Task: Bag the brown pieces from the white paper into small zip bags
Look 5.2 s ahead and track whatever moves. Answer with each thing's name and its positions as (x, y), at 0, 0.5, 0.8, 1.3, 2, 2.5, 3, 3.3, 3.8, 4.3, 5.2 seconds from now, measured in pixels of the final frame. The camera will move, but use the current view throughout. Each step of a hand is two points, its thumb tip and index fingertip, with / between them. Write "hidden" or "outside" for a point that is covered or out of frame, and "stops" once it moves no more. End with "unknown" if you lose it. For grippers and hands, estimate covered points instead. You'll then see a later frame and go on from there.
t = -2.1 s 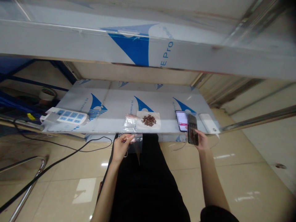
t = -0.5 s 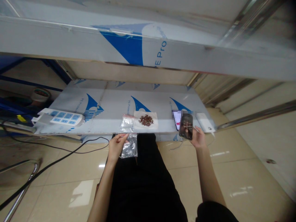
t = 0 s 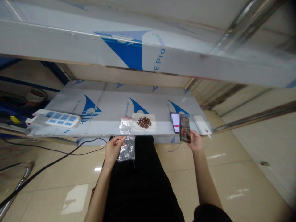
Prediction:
dark smartphone: (185, 128) (189, 130) (195, 132) (200, 136) (189, 134) (189, 135) (191, 131) stops
right hand: (188, 130)/(185, 127) (190, 133)/(190, 130) (196, 136)/(195, 132) (203, 136)/(199, 132) (191, 129)/(185, 128) (192, 129)/(184, 128) (195, 135)/(192, 130) (193, 139)/(193, 130) (193, 139)/(192, 130) (196, 138)/(191, 130) (196, 138)/(192, 130)

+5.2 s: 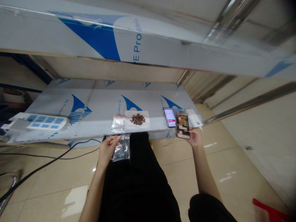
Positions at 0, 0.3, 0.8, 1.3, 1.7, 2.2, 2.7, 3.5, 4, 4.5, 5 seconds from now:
dark smartphone: (183, 125) (182, 125) (184, 126) (185, 126) (185, 126) (185, 126) (184, 127) (189, 128) (189, 129) (184, 131) (182, 132)
right hand: (188, 131)/(184, 124) (188, 131)/(183, 123) (185, 125)/(182, 123) (188, 124)/(183, 122) (190, 125)/(184, 123) (186, 129)/(184, 125) (188, 124)/(182, 123) (193, 124)/(188, 127) (193, 125)/(187, 127) (186, 127)/(182, 126) (184, 132)/(182, 130)

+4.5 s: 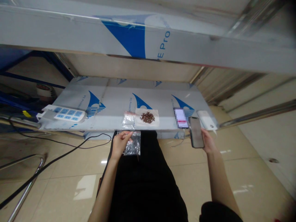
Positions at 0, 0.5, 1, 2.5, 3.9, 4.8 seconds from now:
left hand: (132, 133)/(132, 135) (131, 133)/(131, 135) (130, 132)/(128, 140) (132, 133)/(131, 138) stops
right hand: (199, 129)/(194, 128) (196, 134)/(194, 131) (196, 133)/(193, 131) (197, 137)/(194, 128) (202, 138)/(200, 130) (205, 138)/(203, 132)

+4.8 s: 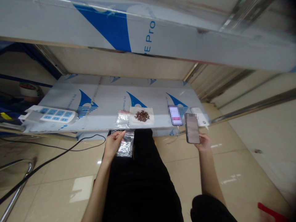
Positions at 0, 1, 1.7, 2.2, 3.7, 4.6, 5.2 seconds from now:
right hand: (197, 134)/(195, 128) (192, 129)/(191, 126) (194, 126)/(189, 125) (192, 128)/(189, 126) (188, 129)/(189, 126) (188, 131)/(189, 126) (189, 128)/(188, 124)

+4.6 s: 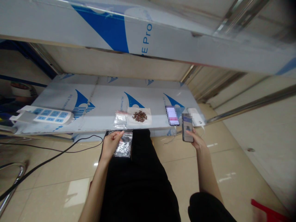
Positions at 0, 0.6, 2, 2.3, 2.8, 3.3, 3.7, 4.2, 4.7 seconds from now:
right hand: (185, 131)/(185, 126) (185, 128)/(185, 124) (183, 129)/(184, 125) (183, 130)/(184, 125) (186, 128)/(184, 125) (189, 126)/(186, 124) (188, 129)/(188, 125) (188, 131)/(190, 129) (187, 131)/(188, 129)

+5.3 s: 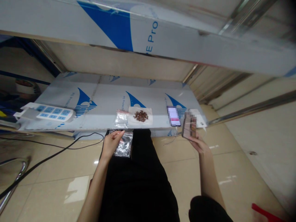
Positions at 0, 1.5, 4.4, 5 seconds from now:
dark smartphone: (189, 126) (190, 129) (185, 113) (185, 116)
right hand: (188, 136)/(189, 127) (189, 130)/(188, 127) (181, 115)/(191, 112) (181, 116)/(190, 112)

